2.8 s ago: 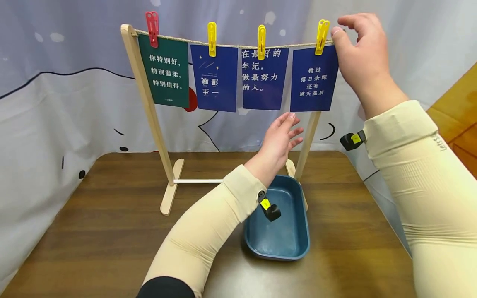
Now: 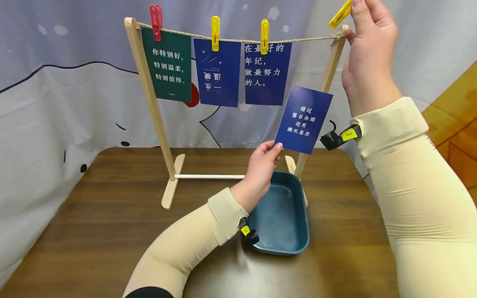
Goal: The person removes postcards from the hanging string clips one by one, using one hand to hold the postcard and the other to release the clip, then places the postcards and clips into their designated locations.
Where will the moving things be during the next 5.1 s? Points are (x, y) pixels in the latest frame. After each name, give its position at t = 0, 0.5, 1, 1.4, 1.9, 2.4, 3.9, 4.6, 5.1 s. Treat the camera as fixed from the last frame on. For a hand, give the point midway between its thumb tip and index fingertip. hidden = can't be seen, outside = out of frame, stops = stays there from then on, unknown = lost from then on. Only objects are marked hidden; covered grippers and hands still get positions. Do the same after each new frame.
blue postcard with small centered text: (304, 120) (273, 137) (249, 161) (233, 180) (224, 205) (223, 208) stops
yellow clothespin: (341, 14) (321, 81) (299, 141) (280, 171) (276, 188) (274, 189) (273, 192) stops
left hand: (278, 144) (253, 162) (235, 184) (220, 201) (211, 218) (208, 219) (216, 218) (218, 216) (228, 183)
right hand: outside (320, 76) (296, 139) (275, 172) (269, 190) (268, 190) (269, 190) (270, 187) (275, 168)

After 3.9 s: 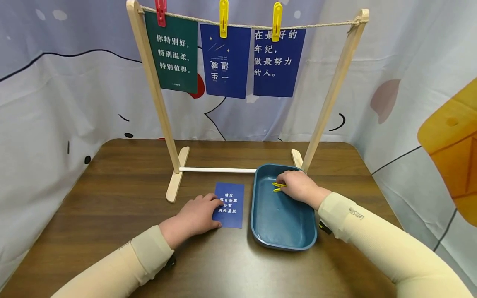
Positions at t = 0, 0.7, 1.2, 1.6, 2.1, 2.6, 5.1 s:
blue postcard with small centered text: (229, 205) (229, 206) (219, 213) stops
blue postcard with large text: (277, 64) (277, 64) (277, 64) (277, 64) (277, 64) (277, 64) (271, 104)
yellow clothespin: (277, 22) (277, 22) (277, 22) (277, 22) (277, 22) (277, 22) (293, 16)
left hand: (221, 212) (223, 211) (234, 177) (239, 149) (235, 126) (247, 109) (246, 125)
right hand: (276, 185) (277, 181) (282, 163) (297, 124) (314, 58) (301, 14) (300, 3)

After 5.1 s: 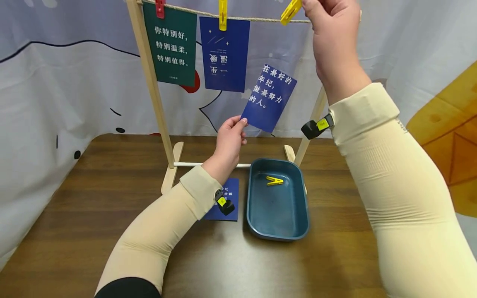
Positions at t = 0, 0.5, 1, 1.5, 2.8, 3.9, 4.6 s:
blue postcard with large text: (268, 99) (258, 137) (237, 164) (222, 193) (224, 200) stops
yellow clothespin: (291, 11) (285, 91) (271, 159) (270, 184) (276, 197) stops
left hand: (243, 120) (235, 154) (219, 182) (208, 203) (216, 213) (218, 198) (211, 119)
right hand: outside (283, 89) (267, 157) (265, 185) (272, 195) (276, 176) (286, 73)

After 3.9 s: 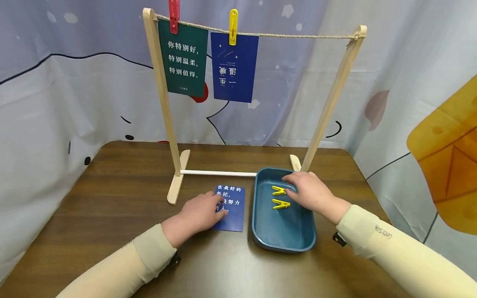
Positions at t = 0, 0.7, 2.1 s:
left hand: (223, 205) (218, 127) unknown
right hand: (281, 183) (293, 85) unknown

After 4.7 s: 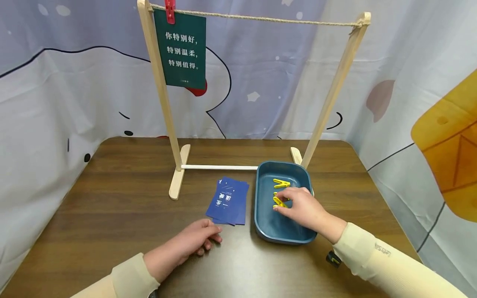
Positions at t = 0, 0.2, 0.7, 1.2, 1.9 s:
left hand: (219, 228) (216, 224) (219, 215) (222, 220) unknown

